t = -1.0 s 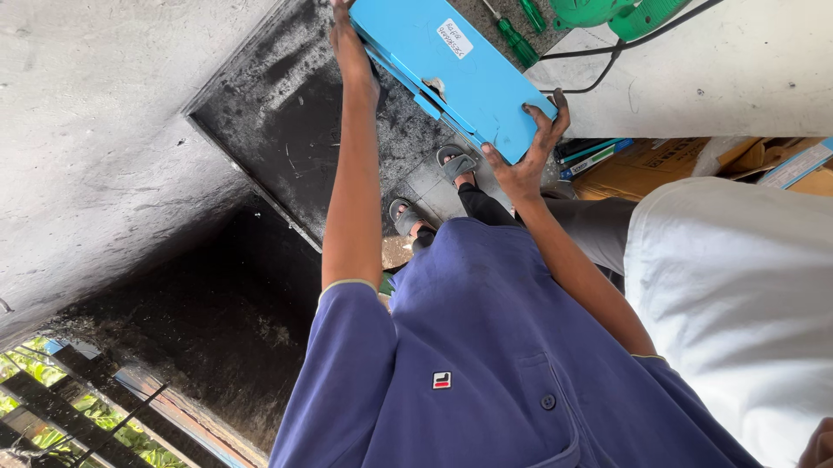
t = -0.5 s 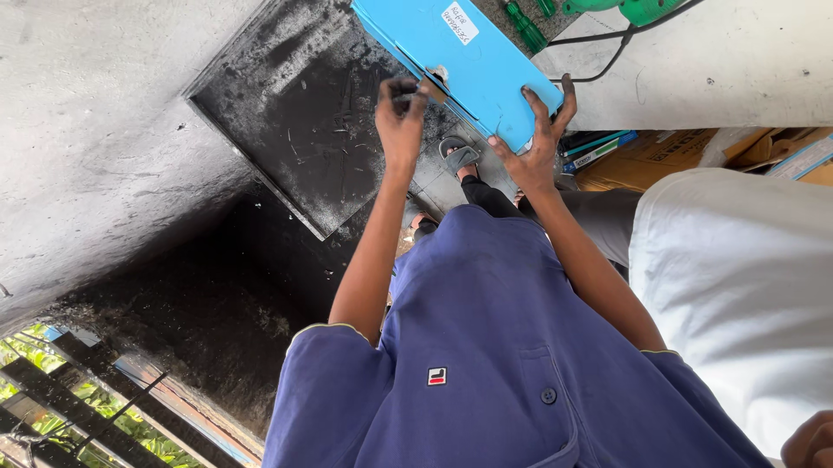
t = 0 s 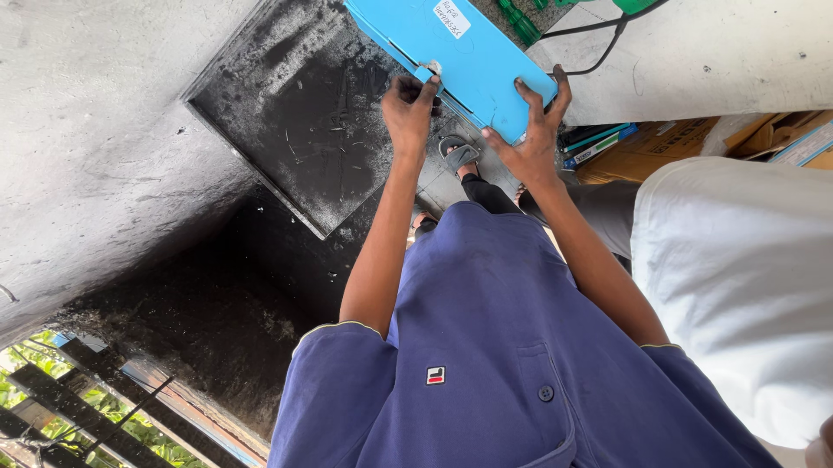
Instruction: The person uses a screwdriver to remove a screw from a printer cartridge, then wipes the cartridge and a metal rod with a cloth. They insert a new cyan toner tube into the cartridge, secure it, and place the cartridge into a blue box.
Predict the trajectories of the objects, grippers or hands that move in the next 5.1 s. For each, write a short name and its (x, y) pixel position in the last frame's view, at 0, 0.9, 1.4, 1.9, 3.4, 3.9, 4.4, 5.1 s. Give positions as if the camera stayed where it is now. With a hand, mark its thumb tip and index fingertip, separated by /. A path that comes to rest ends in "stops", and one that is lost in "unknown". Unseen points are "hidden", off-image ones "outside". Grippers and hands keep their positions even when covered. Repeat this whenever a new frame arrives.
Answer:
blue cardboard box: (456, 60) (475, 82) (632, 237) (514, 269) (477, 214) hidden hidden hidden
zebra-striped box: hidden hidden (547, 156) (547, 156) (547, 156) (547, 156) (524, 92) outside
left hand: (434, 80)/(426, 91) (381, 175)/(384, 168) (432, 254)/(432, 242) (504, 297)/(511, 233) (479, 247)/(459, 187) (355, 66)/(341, 18) (322, 11)/outside (319, 25)/outside
right hand: (475, 134)/(514, 82) (455, 88)/(486, 41) (622, 261)/(670, 260) (510, 304)/(514, 264) (530, 226)/(556, 199) (493, 16)/(526, 2) outside (467, 7)/outside

